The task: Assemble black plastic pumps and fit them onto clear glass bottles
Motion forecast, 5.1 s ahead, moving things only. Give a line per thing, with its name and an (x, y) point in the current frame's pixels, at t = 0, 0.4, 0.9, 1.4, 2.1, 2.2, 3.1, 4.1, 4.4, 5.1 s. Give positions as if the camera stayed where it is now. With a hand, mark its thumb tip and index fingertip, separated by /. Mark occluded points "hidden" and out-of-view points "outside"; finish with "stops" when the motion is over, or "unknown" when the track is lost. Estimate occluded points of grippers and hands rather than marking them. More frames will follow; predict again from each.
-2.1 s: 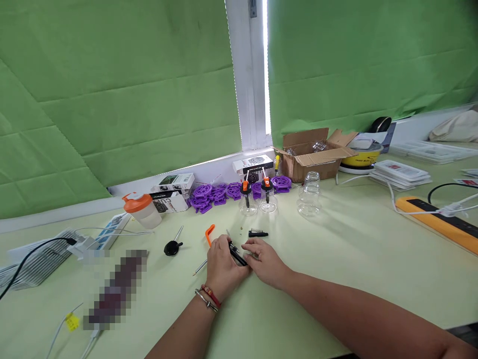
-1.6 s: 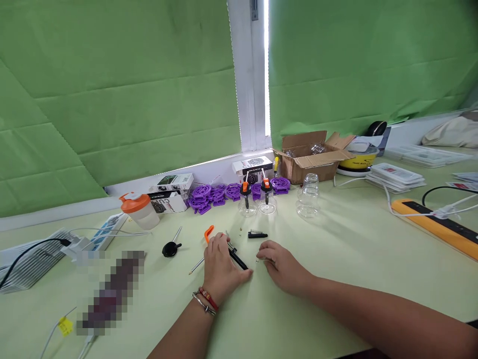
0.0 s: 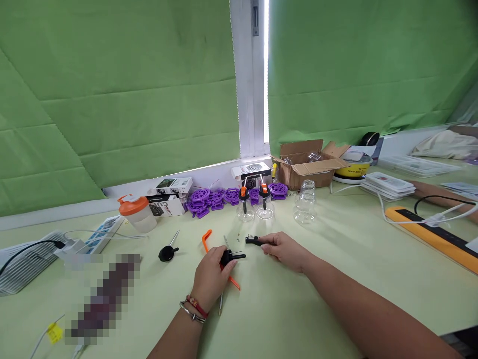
black plastic pump tube: (258, 242) (266, 244) (270, 242) (266, 245) (253, 249) stops
small metal spring: hidden hidden hidden (259, 256) (252, 268) (252, 269) (259, 229) stops
orange trigger lever: (233, 282) (236, 287) (221, 268) stops
left hand: (231, 260)/(229, 250) (238, 260)/(237, 250) (255, 262)/(257, 260) (251, 260)/(252, 267) (237, 276)/(244, 278) (238, 275)/(245, 275) (209, 237)/(210, 241) (203, 239)/(206, 244) (203, 239)/(206, 244) (201, 243)/(204, 248)
right hand: (261, 248)/(256, 245) (261, 249)/(261, 251) (263, 247)/(265, 251) (269, 244)/(268, 244) (257, 249)/(256, 252) (255, 252)/(253, 254) (262, 230)/(260, 231) stops

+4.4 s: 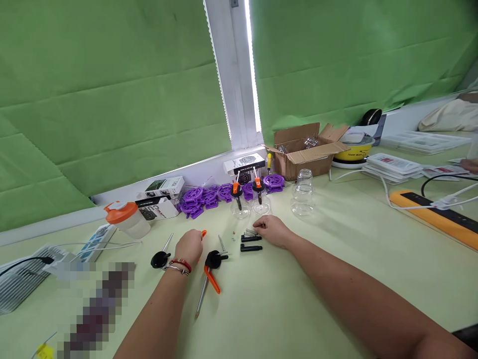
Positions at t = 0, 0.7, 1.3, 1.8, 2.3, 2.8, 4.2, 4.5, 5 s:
black pump head with metal spout: (214, 259) (214, 259) (214, 259) (214, 259) (214, 259) hidden (215, 263) (221, 269) (215, 290)
orange trigger lever: (211, 278) (211, 278) (211, 278) (211, 278) (211, 278) hidden (204, 278) (209, 281) (198, 290)
thin pale pump rod: hidden hidden hidden hidden hidden hidden (225, 263) (229, 269) (224, 246)
left hand: (197, 242)/(200, 247) (194, 246)/(198, 251) (192, 247)/(196, 248) (195, 242)/(198, 246) (216, 230)/(218, 233) (244, 237)/(247, 239) (217, 271)/(219, 260) (222, 278)/(225, 267) (209, 292)/(224, 285)
right hand: (255, 229)/(252, 229) (256, 230)/(252, 230) (256, 229)/(252, 229) (256, 230)/(252, 230) (253, 233)/(252, 229) (254, 232)/(252, 231) (235, 260)/(242, 273) (231, 272)/(240, 280) (225, 238)/(226, 242)

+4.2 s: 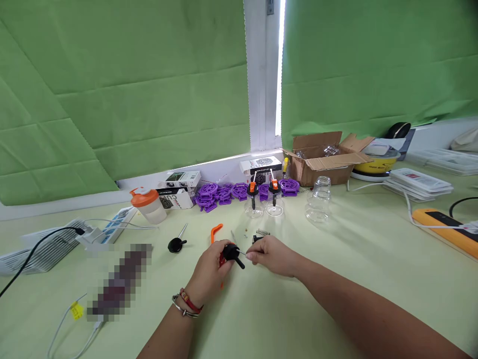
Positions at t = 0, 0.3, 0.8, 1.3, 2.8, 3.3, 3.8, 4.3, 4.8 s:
black pump head with metal spout: (230, 252) (237, 259) (232, 275) (219, 250) (257, 245) (266, 235) (237, 265) (240, 273) (230, 286)
orange trigger lever: (222, 263) (228, 267) (220, 272) (209, 262) (208, 231) (206, 232) (202, 233) stops
thin pale pump rod: (242, 253) (246, 259) (241, 238) (230, 237) stops
left hand: (232, 260)/(234, 251) (236, 267)/(239, 257) (225, 277)/(239, 273) (222, 260)/(224, 247) (214, 227)/(211, 228) (226, 237)/(224, 237) (246, 261)/(240, 279) (250, 272)/(237, 285) (250, 268)/(236, 279)
right hand: (250, 253)/(255, 266) (245, 263)/(253, 271) (240, 231)/(240, 235) (230, 239)/(231, 251) (263, 251)/(257, 241) (268, 243)/(263, 236) (259, 250)/(259, 263) (254, 255)/(264, 266) (253, 251)/(258, 260)

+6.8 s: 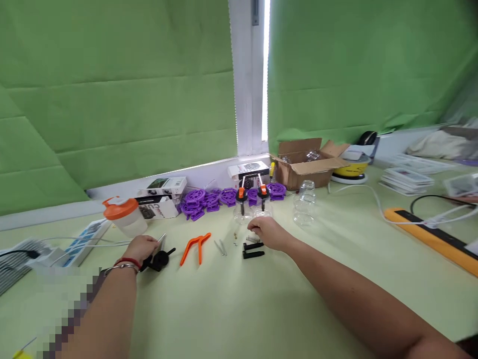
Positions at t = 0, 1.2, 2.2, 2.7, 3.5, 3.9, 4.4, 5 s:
clear glass bottle: (264, 208) (264, 235) (221, 344) (223, 342) (212, 318) (212, 316) (204, 318) (202, 310)
black pump with orange trigger: (263, 191) (256, 211) (214, 278) (212, 279) (207, 267) (206, 266) (200, 265) (195, 262)
left hand: (161, 244)/(161, 247) (236, 248)/(215, 220) (216, 268)/(220, 261) (217, 272)/(219, 260) (209, 257)/(215, 266) (207, 257)/(214, 263) (202, 255)/(213, 254) (196, 254)/(204, 258)
right hand: (256, 228)/(249, 231) (256, 243)/(264, 219) (249, 241)/(253, 255) (245, 238)/(251, 255) (239, 240)/(243, 242) (237, 237)/(241, 242) (236, 240)/(237, 235) (242, 235)/(242, 235)

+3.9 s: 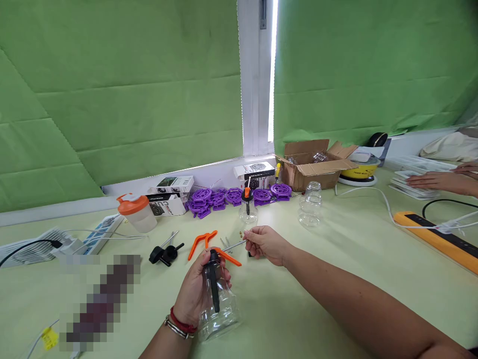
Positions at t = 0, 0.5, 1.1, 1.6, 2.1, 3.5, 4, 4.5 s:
clear glass bottle: (217, 307) (210, 308) (208, 301) (206, 303) (235, 296) (255, 283) (258, 288) (302, 221)
black pump with orange trigger: (213, 260) (208, 259) (203, 256) (201, 255) (211, 261) (219, 274) (220, 275) (209, 267)
left hand: (214, 252)/(219, 259) (208, 250)/(218, 250) (203, 249)/(210, 253) (199, 248)/(210, 258) (207, 258)/(210, 245) (215, 257)/(221, 272) (215, 257)/(218, 273) (202, 249)/(210, 261)
right hand: (242, 235)/(246, 240) (241, 237)/(242, 233) (246, 233)/(247, 233) (246, 231)/(243, 233) (246, 311)/(237, 281) (262, 302)/(251, 277) (263, 280)/(254, 263) (294, 238)/(303, 220)

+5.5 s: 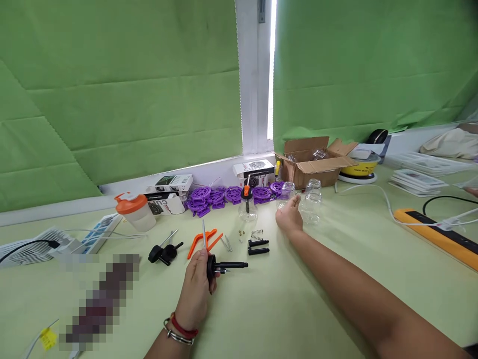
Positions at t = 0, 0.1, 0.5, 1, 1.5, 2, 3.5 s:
black pump with orange trigger: (211, 266) (212, 268) (216, 267) (220, 255) (222, 256) (224, 257) (228, 262)
left hand: (208, 248)/(215, 261) (208, 249)/(214, 262) (211, 256)/(214, 257) (252, 292)/(217, 241) (248, 284)/(219, 246) (245, 282)/(222, 249) (246, 282)/(230, 257)
right hand: (280, 209)/(296, 194) (272, 215)/(284, 197) (241, 280)/(246, 292) (239, 269)/(241, 293) (240, 270)/(241, 291) (240, 271)/(238, 291) (249, 278)/(238, 281)

